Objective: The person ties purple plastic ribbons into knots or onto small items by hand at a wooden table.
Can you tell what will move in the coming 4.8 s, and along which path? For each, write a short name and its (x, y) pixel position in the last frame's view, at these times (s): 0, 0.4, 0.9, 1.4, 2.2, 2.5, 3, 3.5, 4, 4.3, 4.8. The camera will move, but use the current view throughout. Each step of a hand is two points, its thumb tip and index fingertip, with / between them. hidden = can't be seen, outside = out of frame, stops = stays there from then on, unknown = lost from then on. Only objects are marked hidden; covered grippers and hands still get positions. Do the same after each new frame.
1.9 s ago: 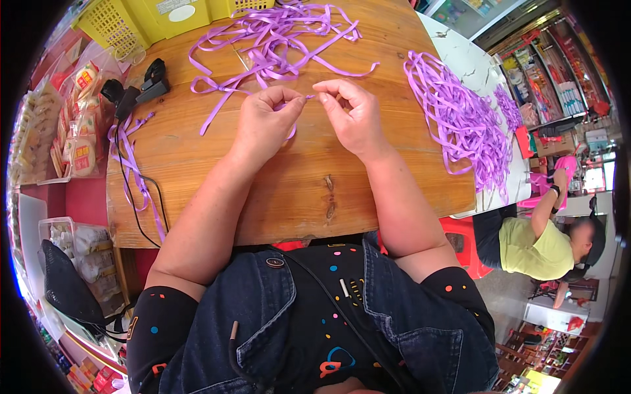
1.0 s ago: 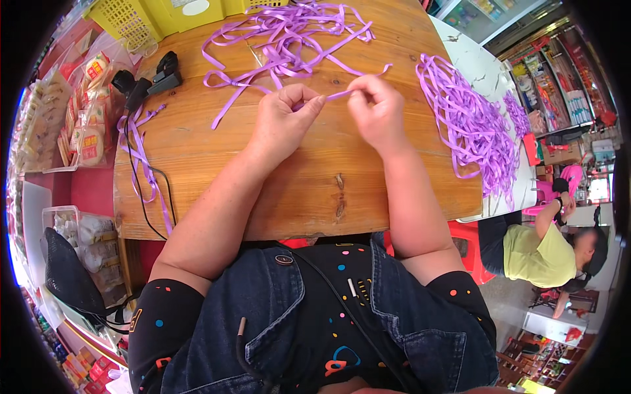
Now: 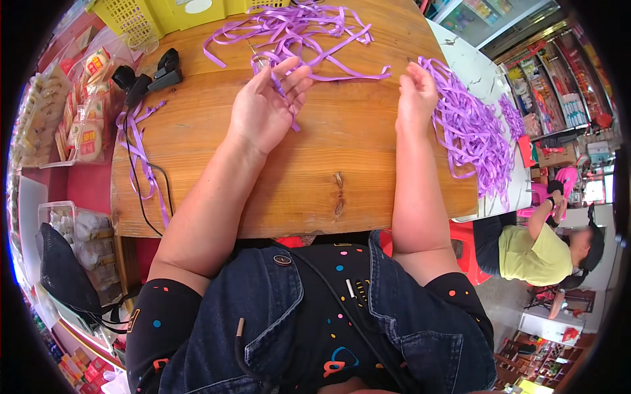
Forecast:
purple ribbon: (279, 87) (297, 93) (310, 82) (315, 83) (311, 82) (306, 87) (310, 64) (313, 89) (261, 86) (250, 86) (244, 83)
left hand: (267, 67)/(296, 61) (285, 72)/(312, 66) (313, 85)/(322, 78) (310, 82)/(319, 85) (315, 85)/(320, 87) (239, 53)/(248, 59) (228, 58)/(232, 64) (231, 64)/(240, 68) (315, 90)/(325, 87) (315, 94)/(317, 99) (310, 91)/(310, 99)
right hand: (402, 73)/(408, 64) (309, 102)/(308, 96) (320, 97)/(314, 97) (327, 91)/(318, 94) (330, 91)/(318, 95) (358, 79)/(350, 74) (387, 71)/(384, 69) (383, 72)/(379, 70) (321, 94)/(317, 91) (325, 90)/(318, 89) (326, 99)/(319, 88)

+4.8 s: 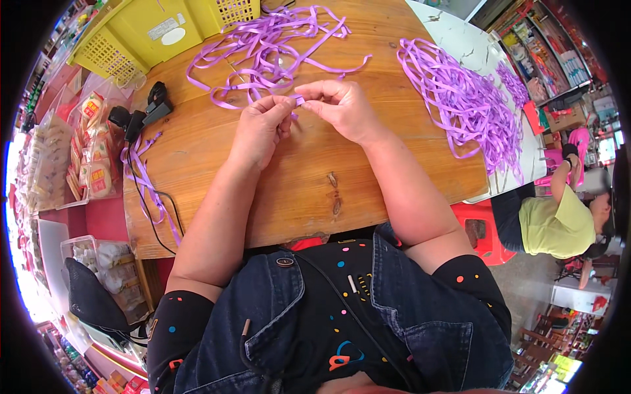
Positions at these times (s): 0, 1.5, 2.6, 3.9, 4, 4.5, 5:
left hand: (289, 98)/(291, 106) (293, 100)/(293, 104) (306, 105)/(308, 106) (298, 107)/(296, 107) stops
right hand: (306, 102)/(298, 93) (309, 95)/(303, 92) (313, 96)/(311, 99) (307, 103)/(306, 102) (305, 100)/(306, 105) stops

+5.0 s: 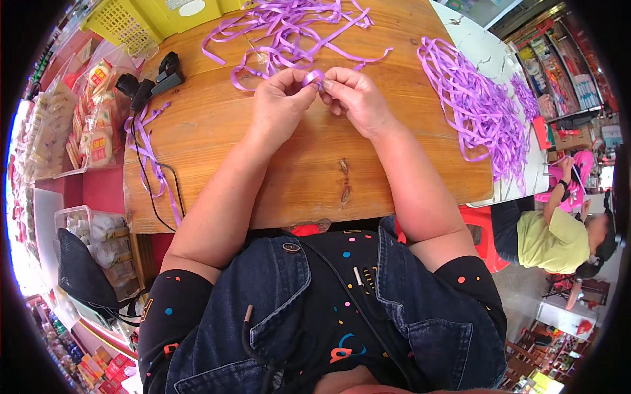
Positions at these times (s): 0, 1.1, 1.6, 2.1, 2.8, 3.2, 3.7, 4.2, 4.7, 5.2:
purple ribbon: (238, 86) (238, 86) (238, 88) (239, 87) (240, 87) (239, 89) (242, 94) (238, 101) stops
left hand: (315, 85)/(316, 86) (316, 84)/(317, 83) (317, 85)/(318, 83) (314, 82)/(313, 87) (317, 83)/(319, 87) (314, 80)/(316, 85) (314, 81)/(316, 85) (306, 80)/(304, 72) (314, 79)/(318, 78) (312, 82)/(313, 87)
right hand: (326, 81)/(322, 89) (325, 81)/(321, 88) (328, 83)/(324, 90) (325, 81)/(324, 86) (325, 82)/(322, 81) (323, 84)/(321, 82) (329, 79)/(327, 77) (331, 78)/(331, 76) (329, 79)/(329, 77) (327, 80)/(328, 80)

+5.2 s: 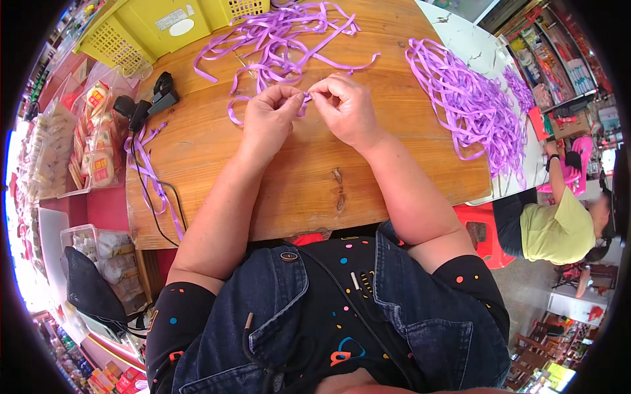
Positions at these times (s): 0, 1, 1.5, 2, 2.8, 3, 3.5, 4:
purple ribbon: (233, 117) (235, 117) (236, 119) (299, 80) (316, 97) (318, 100) (296, 53) (312, 51)
left hand: (301, 95)/(303, 100) (298, 96)/(299, 99) (311, 98)/(311, 98) (283, 79)/(287, 89) (301, 90)/(301, 91) (298, 91)/(297, 95) (193, 70)/(195, 72) (180, 75)/(184, 73)
right hand: (316, 92)/(316, 92) (321, 94)/(317, 91) (323, 97)/(320, 95) (404, 57)/(400, 53) (307, 103)/(304, 90) (312, 100)/(312, 94) (421, 52)/(418, 56) (436, 56)/(429, 58)

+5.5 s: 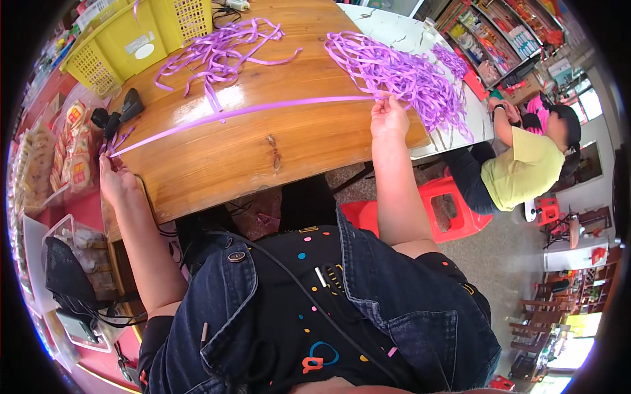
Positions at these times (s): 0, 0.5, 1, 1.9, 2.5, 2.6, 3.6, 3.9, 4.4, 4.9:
purple ribbon: (246, 110) (238, 120) (237, 169) (251, 161) (238, 163) (240, 163) (252, 160) (254, 159) stops
left hand: (102, 156)/(105, 150) (92, 161)/(96, 159) (159, 132)/(161, 121) (242, 139)/(249, 134) (238, 139)/(239, 137) (240, 141)/(241, 140) (250, 147)/(251, 150) (251, 149)/(255, 150) (252, 144)/(253, 149) (249, 144)/(254, 142)
right hand: (393, 96)/(389, 93) (391, 88)/(388, 86) (315, 104)/(311, 95) (268, 138)/(263, 127) (253, 139)/(245, 135) (255, 139)/(247, 136) (261, 147)/(259, 145) stops

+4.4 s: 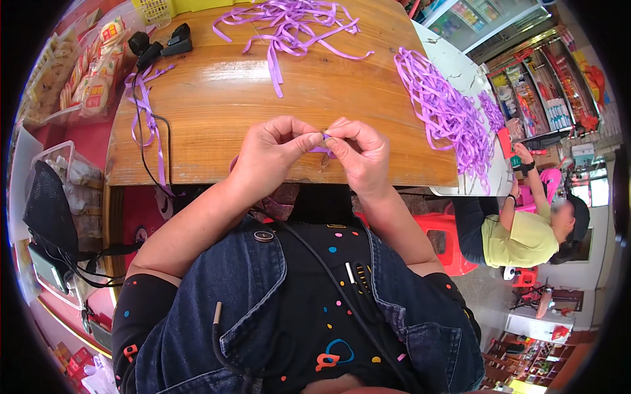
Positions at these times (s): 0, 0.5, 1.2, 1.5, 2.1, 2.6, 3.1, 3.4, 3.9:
purple ribbon: (315, 150) (316, 150) (318, 146) (321, 147) (234, 160) (307, 149) hidden hidden hidden
left hand: (319, 135)/(316, 140) (316, 134)/(320, 133) (312, 143)/(314, 144) (314, 147)/(315, 146) (317, 147)/(317, 147) (291, 110)/(299, 107) (299, 124)/(308, 128) (318, 94)/(323, 99) (320, 85)/(326, 90)
right hand: (327, 141)/(330, 138) (326, 142)/(327, 137) (323, 147)/(325, 144) (325, 149)/(328, 148) (324, 151)/(327, 150) (363, 121)/(361, 114) (362, 126)/(359, 123) (341, 120)/(337, 118) (316, 51)/(316, 47)

